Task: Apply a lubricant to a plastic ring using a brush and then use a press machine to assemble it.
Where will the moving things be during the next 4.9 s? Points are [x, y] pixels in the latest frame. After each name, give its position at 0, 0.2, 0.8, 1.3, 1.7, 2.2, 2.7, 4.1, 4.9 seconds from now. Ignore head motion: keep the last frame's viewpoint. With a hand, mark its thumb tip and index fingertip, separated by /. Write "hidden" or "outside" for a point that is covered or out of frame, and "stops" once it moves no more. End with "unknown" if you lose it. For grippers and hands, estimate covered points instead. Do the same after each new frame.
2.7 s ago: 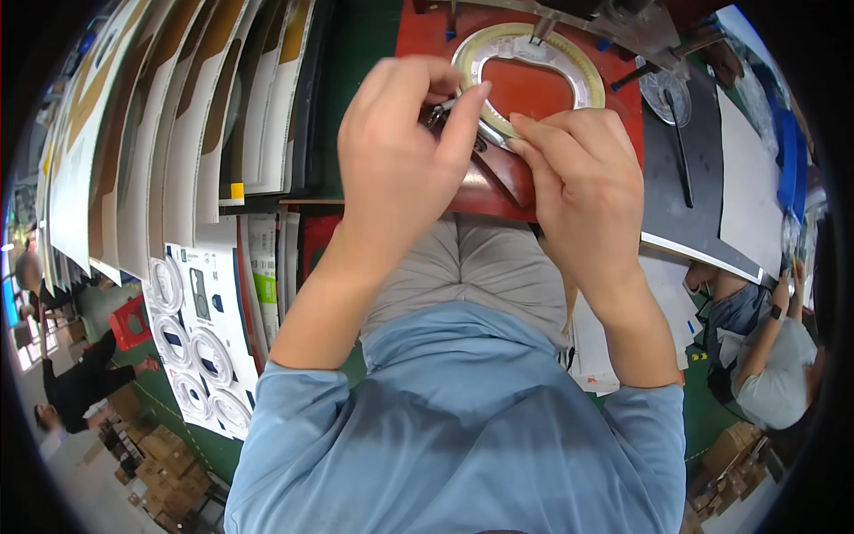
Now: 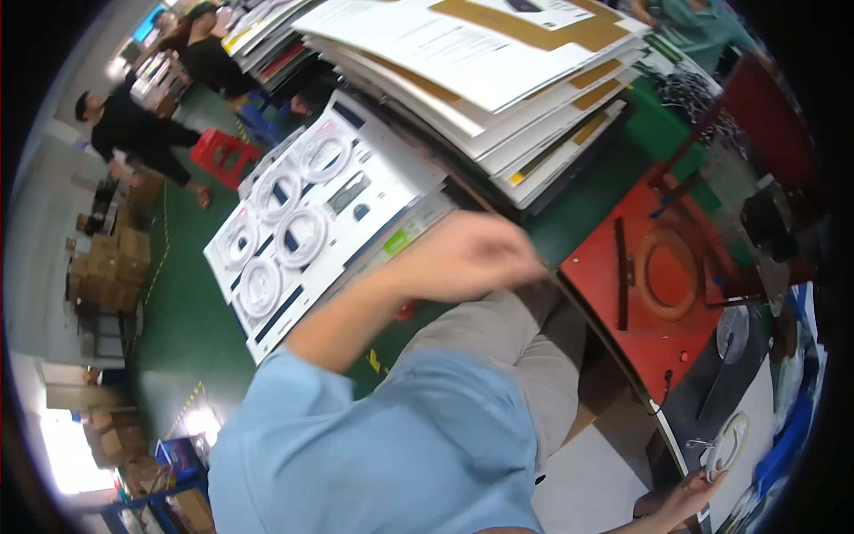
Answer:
assembled white and yellow ring: [727, 445] [726, 480] [729, 469] stops
white plastic ring housing: [324, 154] [332, 148] [423, 239] [668, 273] [662, 265] stops
printed white and brown cardboard sheet: [467, 37] [467, 37] [467, 37] [467, 37] [467, 37] outside outside [570, 487] [657, 472]
yellowish toothed plastic ring: hidden hidden hidden hidden hidden [443, 20] [443, 20] [561, 296] [671, 411]
left hand: [542, 296]/[542, 292] [345, 157]/[338, 147] [398, 232]/[406, 207] [644, 319]/[664, 308] [581, 258]/[624, 253] [395, 41]/[426, 19] [303, 12]/outside [539, 176]/[551, 138] [594, 367]/[619, 347]
right hand: [724, 471]/[719, 456] [722, 491]/[714, 482] [714, 449]/[723, 436] [666, 359]/[675, 344] [622, 337]/[662, 297] [629, 214]/[665, 152] outside [541, 526]/[537, 531] [656, 411]/[666, 406]

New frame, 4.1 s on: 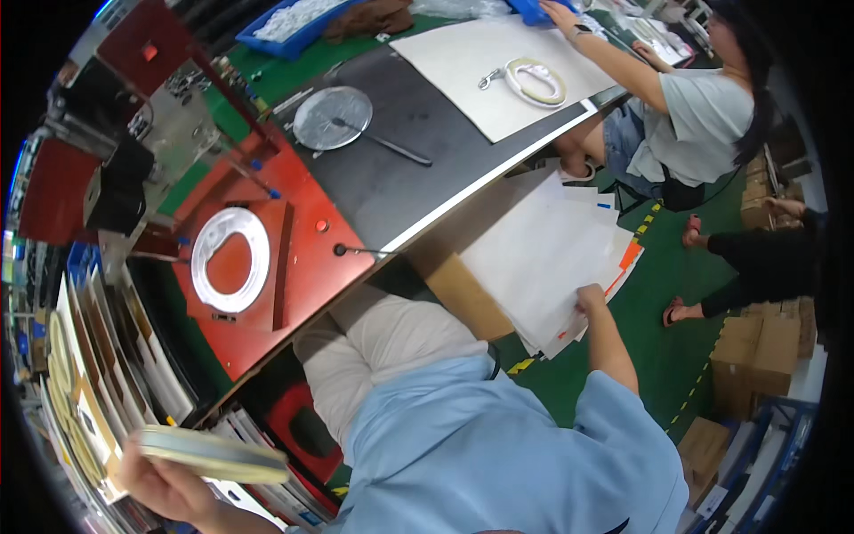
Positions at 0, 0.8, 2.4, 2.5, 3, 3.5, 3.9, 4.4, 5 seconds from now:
printed white and brown cardboard sheet: [547, 260] [415, 308] stops
yellowish toothed plastic ring: [213, 454] [328, 313] [310, 322] [301, 351] [243, 340] [258, 369] [283, 363] [310, 375] [263, 350]
black brush: [382, 142] [382, 142] [355, 119] [367, 121] [353, 207] [275, 294] [332, 299] [382, 358] [371, 130]
left hand: [152, 448]/[132, 425] [309, 371]/[292, 339] [291, 365]/[272, 338] [273, 373]/[257, 347] [237, 350]/[213, 324] [231, 376]/[211, 354] [257, 383]/[242, 355] [299, 396]/[301, 392] [237, 384]/[212, 358]
right hand: [587, 291]/[594, 293] [329, 330]/[338, 299] [375, 118]/[379, 114] [390, 122]/[393, 118] [399, 205]/[382, 192] [352, 271]/[315, 260] [428, 282]/[360, 258] [441, 314]/[419, 297] [395, 142]/[395, 131]

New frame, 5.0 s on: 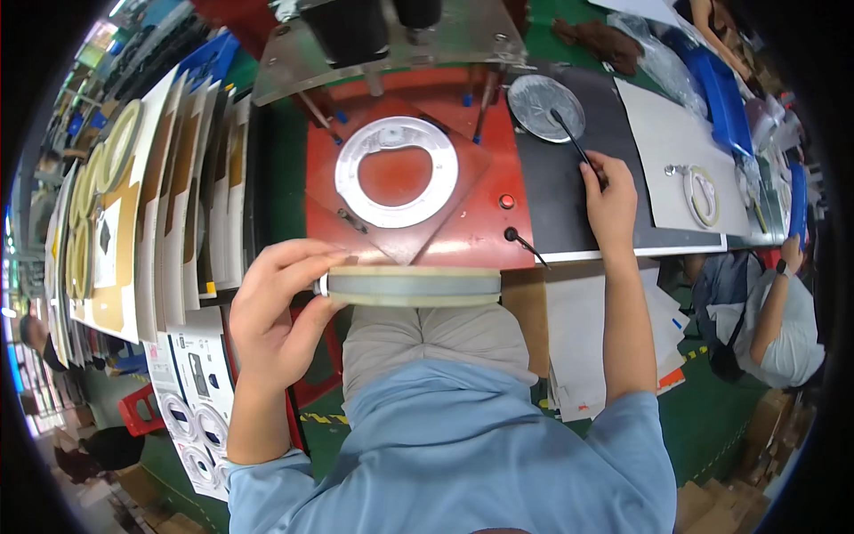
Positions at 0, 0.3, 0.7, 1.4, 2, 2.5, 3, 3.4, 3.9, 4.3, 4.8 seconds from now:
yellowish toothed plastic ring: [412, 286] [404, 230] [408, 180] [380, 151] [412, 138] [416, 143] [402, 146] stops
black brush: [575, 143] [574, 148] [579, 161] stops
left hand: [334, 295]/[333, 255] [348, 241]/[336, 210] [369, 186]/[347, 187] [365, 199]/[355, 194] [429, 179]/[409, 140] [433, 179]/[411, 145] [331, 234]/[321, 204] [334, 236]/[316, 205] [324, 230]/[307, 199] [394, 210]/[391, 198] [369, 217]/[369, 207]
right hand: [585, 167]/[589, 157] [571, 179]/[570, 171] [393, 232]/[397, 204] [456, 136]/[452, 109] [723, 71]/[718, 64] [665, 10]/outside [522, 212]/[520, 176] [514, 249]/[520, 190] [503, 207]/[500, 177] [447, 187]/[432, 168] [436, 191]/[420, 176]

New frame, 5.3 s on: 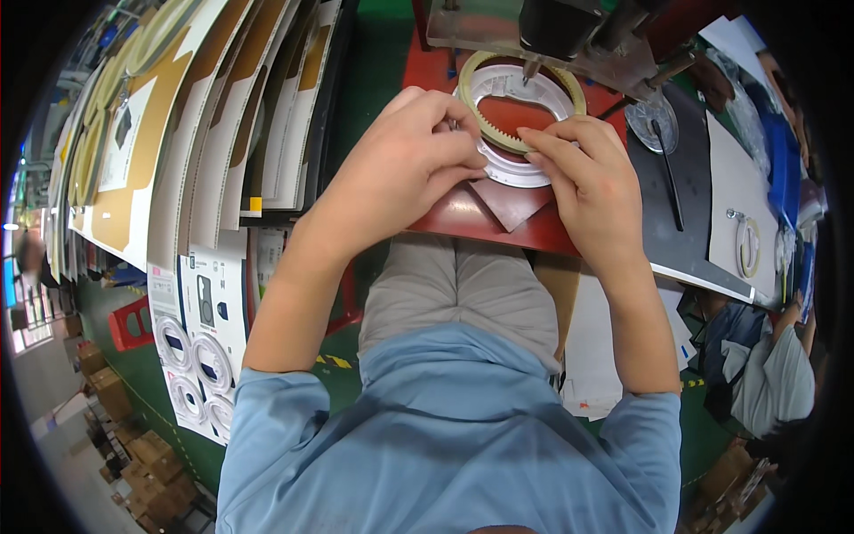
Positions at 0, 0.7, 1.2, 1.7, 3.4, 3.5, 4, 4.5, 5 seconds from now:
white plastic ring housing: [515, 127] [515, 127] [515, 127] [515, 127] [495, 116] [498, 120] [502, 171] [494, 177] [497, 176]
yellowish toothed plastic ring: [522, 100] [526, 113] [518, 121] [520, 119] [477, 110] [475, 113] [485, 169] [480, 177] [484, 177]
black brush: [669, 176] [669, 176] [669, 176] [669, 176] [669, 176] [669, 176] [669, 176] [675, 138] [667, 115]
left hand: [473, 170]/[474, 156] [458, 195]/[475, 161] [456, 161]/[453, 144] [473, 104]/[477, 84] [444, 92]/[429, 85] [444, 101]/[433, 94] [421, 158]/[436, 140] [421, 163]/[434, 149] [422, 164]/[440, 156]
right hand: [539, 159]/[534, 136] [526, 174]/[525, 154] [512, 173]/[508, 152] [518, 180]/[508, 153] unknown

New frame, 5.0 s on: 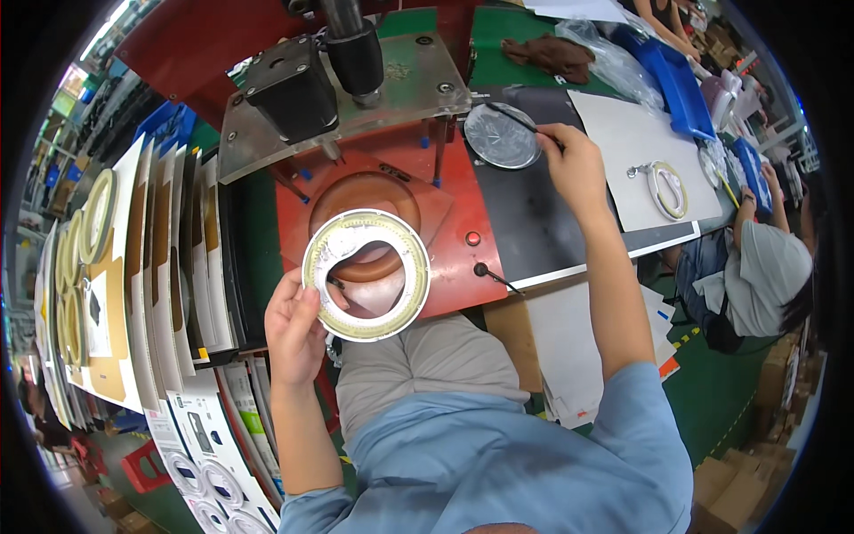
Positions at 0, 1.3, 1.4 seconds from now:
white plastic ring housing: [366, 275] [395, 319] [393, 320]
yellowish toothed plastic ring: [366, 275] [402, 317] [400, 318]
black brush: [523, 124] [472, 256] [473, 256]
left hand: [308, 288]/[325, 273] [357, 334]/[356, 297] [355, 334]/[355, 297]
right hand: [541, 138]/[541, 131] [543, 270]/[531, 250] [547, 270]/[536, 249]

